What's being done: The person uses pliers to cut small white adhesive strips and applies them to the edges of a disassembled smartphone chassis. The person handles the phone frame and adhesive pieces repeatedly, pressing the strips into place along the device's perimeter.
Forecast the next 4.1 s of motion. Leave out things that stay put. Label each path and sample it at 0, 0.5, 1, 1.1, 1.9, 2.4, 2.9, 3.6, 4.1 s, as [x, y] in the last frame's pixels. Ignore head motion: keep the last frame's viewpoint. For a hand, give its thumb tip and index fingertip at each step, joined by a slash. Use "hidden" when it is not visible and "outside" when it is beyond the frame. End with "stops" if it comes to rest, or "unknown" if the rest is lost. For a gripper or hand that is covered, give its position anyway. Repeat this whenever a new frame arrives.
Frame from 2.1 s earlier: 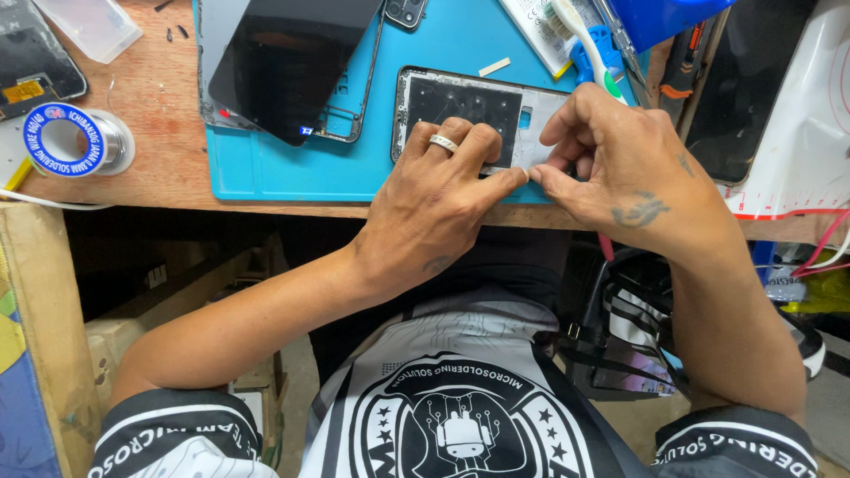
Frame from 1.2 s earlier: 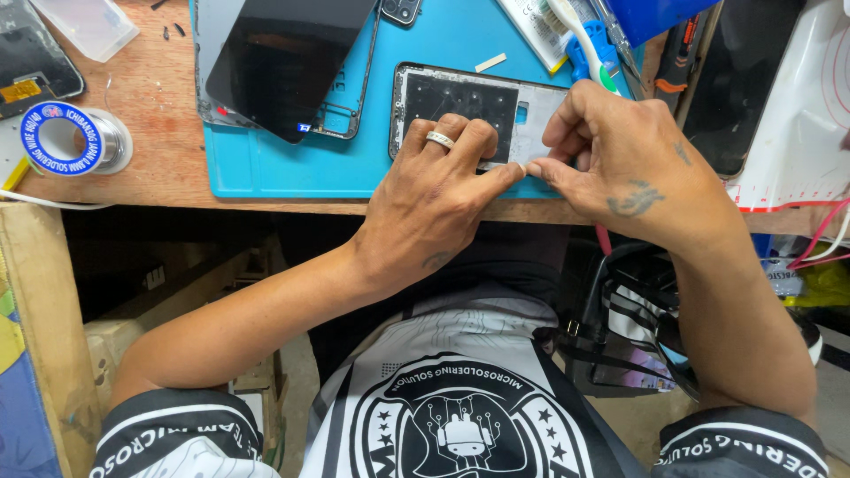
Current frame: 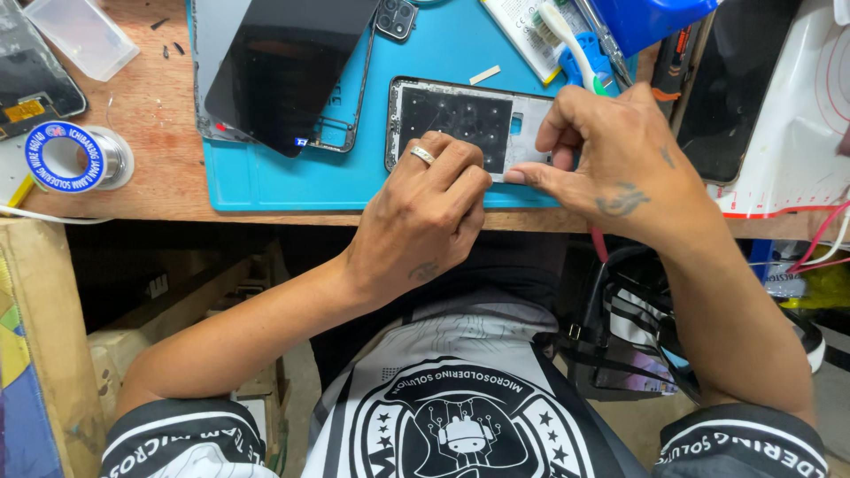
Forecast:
short white adhesive strip: [485, 74] [485, 74] [481, 73] [481, 75] [523, 186] [529, 195] [539, 202] stops
left hand: [476, 193]/[475, 190] [466, 186]/[472, 181] [465, 174]/[478, 157] [466, 170]/[476, 155] [518, 199]/[513, 182] [529, 207]/[525, 202] [534, 212]/[532, 209] [529, 210]/[532, 204] [531, 210]/[532, 196]
right hand: [508, 175]/[550, 145] [621, 106]/[625, 96] [506, 74]/[496, 69] [505, 73]/[502, 71] [526, 184]/[541, 176] [538, 212]/[540, 184] [547, 203]/[551, 190] stops

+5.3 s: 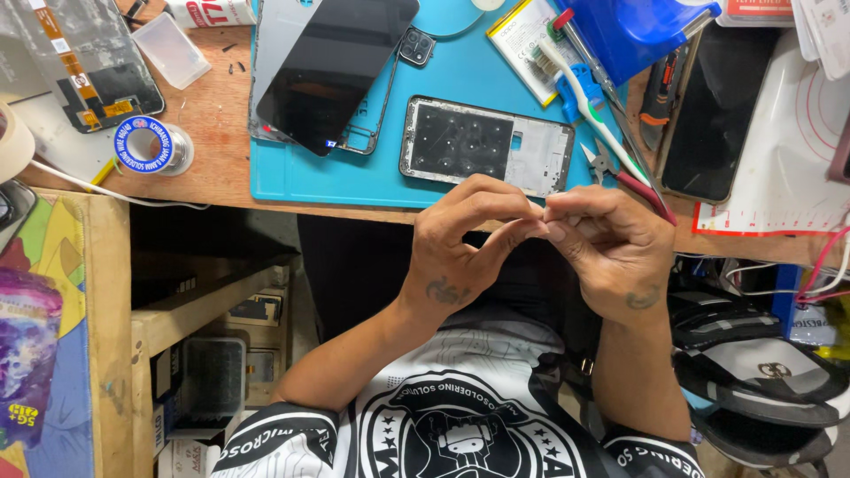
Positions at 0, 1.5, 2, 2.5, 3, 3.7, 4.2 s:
smartphone chassis: [486, 147] [486, 147] [486, 147] [486, 147] [486, 147] [497, 158] [511, 170]
short white adhesive strip: [542, 216] [542, 219] [546, 216] [543, 216] [558, 236] [573, 169] [567, 171]
left hand: [541, 229]/[533, 209] [538, 234]/[538, 206] [541, 238]/[542, 215] [539, 225]/[539, 224] [547, 239]/[543, 237] [525, 155]/[508, 118] [527, 157]/[526, 134]
right hand: [547, 226]/[557, 201] [551, 227]/[574, 203] [549, 224]/[568, 211] [537, 241]/[552, 215] [569, 246]/[573, 237] [573, 172]/[584, 163] [568, 177]/[579, 171]

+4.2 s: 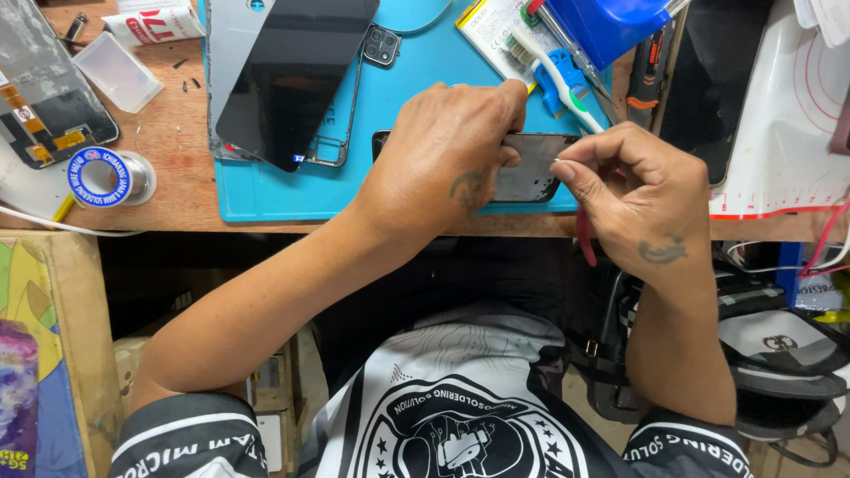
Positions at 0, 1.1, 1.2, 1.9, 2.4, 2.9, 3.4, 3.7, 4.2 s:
smartphone chassis: [494, 167] [505, 171] [508, 171] [516, 175] [518, 174] [518, 173] [517, 179] stops
short white adhesive strip: [555, 159] [528, 138] [527, 137] [535, 137] [532, 138] [536, 133] [529, 136] [527, 140] [530, 133]
left hand: [512, 148]/[509, 125] [504, 150]/[513, 139] [509, 146]/[515, 138] [523, 146]/[508, 142] [520, 143]/[506, 143] [525, 136]/[507, 140] [524, 139]/[507, 143] stops
right hand: [557, 166]/[568, 159] [540, 151]/[553, 146] [538, 147]/[552, 145] [537, 150]/[549, 140] [542, 162]/[547, 143] [537, 145]/[555, 133] [524, 147]/[542, 141] [519, 154]/[545, 136] [534, 144]/[535, 137]

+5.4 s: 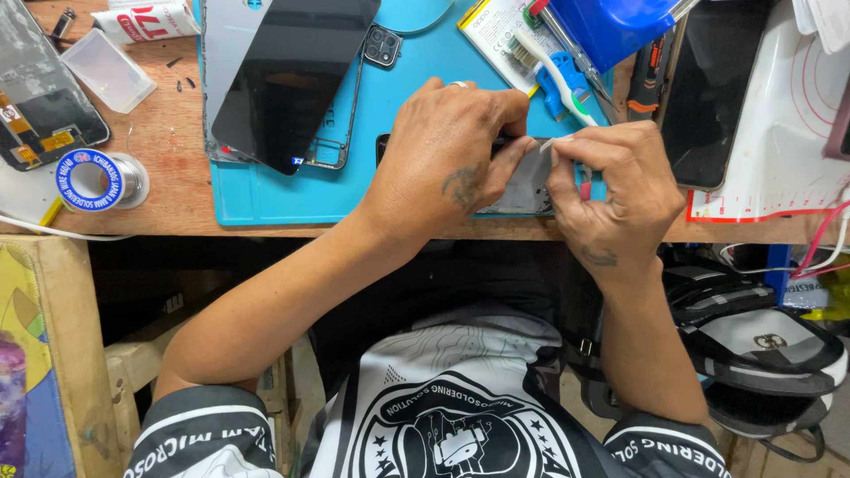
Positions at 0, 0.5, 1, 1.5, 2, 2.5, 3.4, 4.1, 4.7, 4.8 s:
smartphone chassis: [518, 181] [514, 181] [512, 174] [502, 173] [494, 168] [489, 166] [477, 164] stops
long white adhesive strip: hidden hidden hidden hidden hidden hidden [449, 29] [522, 192] [529, 214] [528, 224]
left hand: [528, 144]/[510, 145] [532, 142]/[500, 146] [555, 135]/[514, 130] [510, 133]/[513, 135] [529, 180]/[520, 113] [515, 211]/[515, 119] [415, 27]/[418, 31] [503, 214]/[495, 206] [512, 231]/[513, 218] [516, 242]/[514, 223]
right hand: [554, 146]/[568, 140] [627, 146]/[635, 145] [578, 161]/[613, 111] [514, 213]/[553, 123] [515, 215]/[554, 125] [558, 208]/[610, 145] [626, 180]/[651, 157] [535, 203]/[557, 169] [534, 226]/[548, 190] [544, 222]/[557, 195]

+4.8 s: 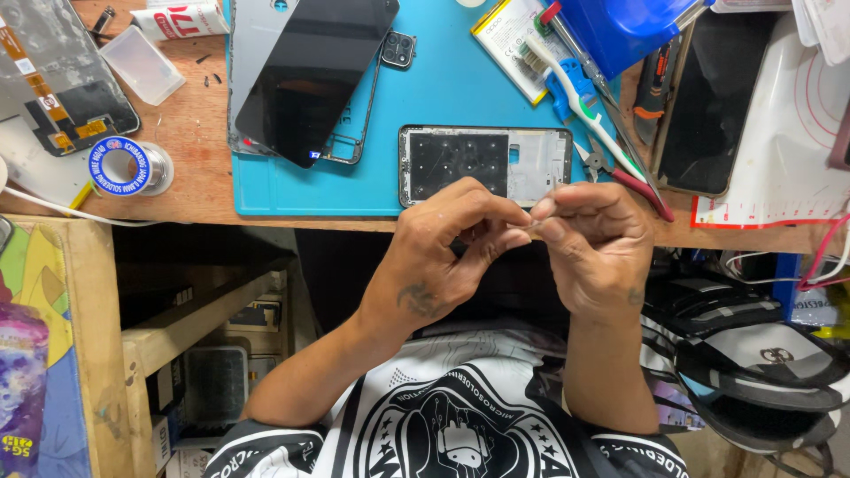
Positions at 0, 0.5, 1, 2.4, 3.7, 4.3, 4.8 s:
long white adhesive strip: [534, 226] [548, 229] [543, 250] [532, 245] [517, 223] [522, 239] [515, 193]
left hand: [522, 243]/[520, 225] [512, 234]/[515, 209] [524, 249]/[529, 231] [527, 251]/[528, 228] [506, 232]/[503, 225] [517, 244]/[514, 236] [500, 199]/[497, 193]
right hand: [550, 225]/[563, 199] [589, 228]/[613, 213] [567, 258]/[573, 242] [546, 250]/[555, 220] [537, 232]/[538, 228] [530, 243]/[537, 240] [582, 231]/[625, 164]

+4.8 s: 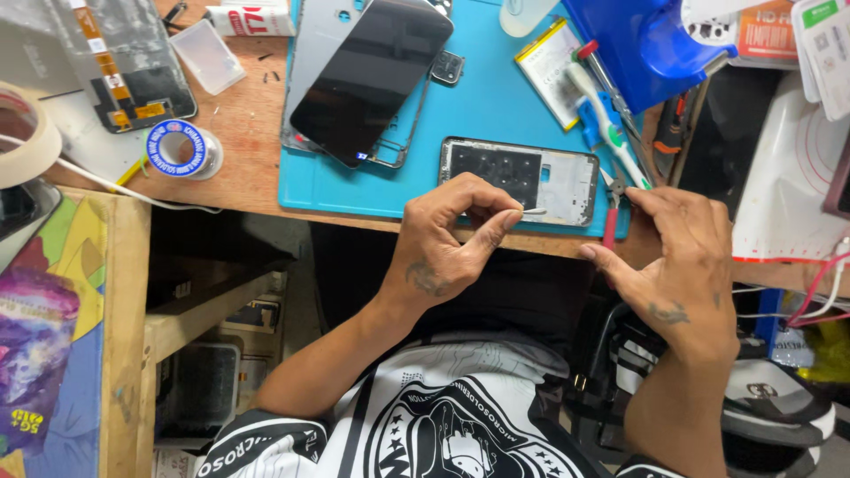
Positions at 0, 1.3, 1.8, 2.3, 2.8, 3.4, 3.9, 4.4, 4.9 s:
long white adhesive strip: [534, 211] [523, 227] [529, 212] [554, 221] [638, 256] [688, 272] [667, 207] [602, 207] [586, 213]
red-handled cutting pliers: [619, 203] [641, 218] [643, 219] [668, 229] [717, 239] [814, 365] [783, 316] [612, 270] [591, 262]
metal tweezers: [639, 153] [645, 166] [649, 176] [591, 242] [657, 256] [705, 265] [641, 161] [653, 196] [653, 196]
left hand: [520, 216]/[517, 210] [509, 234]/[503, 229] [517, 220]/[518, 218] [536, 227]/[543, 225] [621, 254]/[617, 257] [666, 269]/[683, 245] [656, 209]/[662, 180] [584, 211]/[587, 210] [574, 219]/[573, 218]
right hand: [588, 254]/[634, 195] [643, 231]/[637, 193] [635, 229]/[637, 200] [703, 256]/[652, 210] [746, 271]/[707, 234] outside/[844, 350] [814, 358]/[808, 281] [645, 292]/[600, 241] [620, 279]/[581, 236]

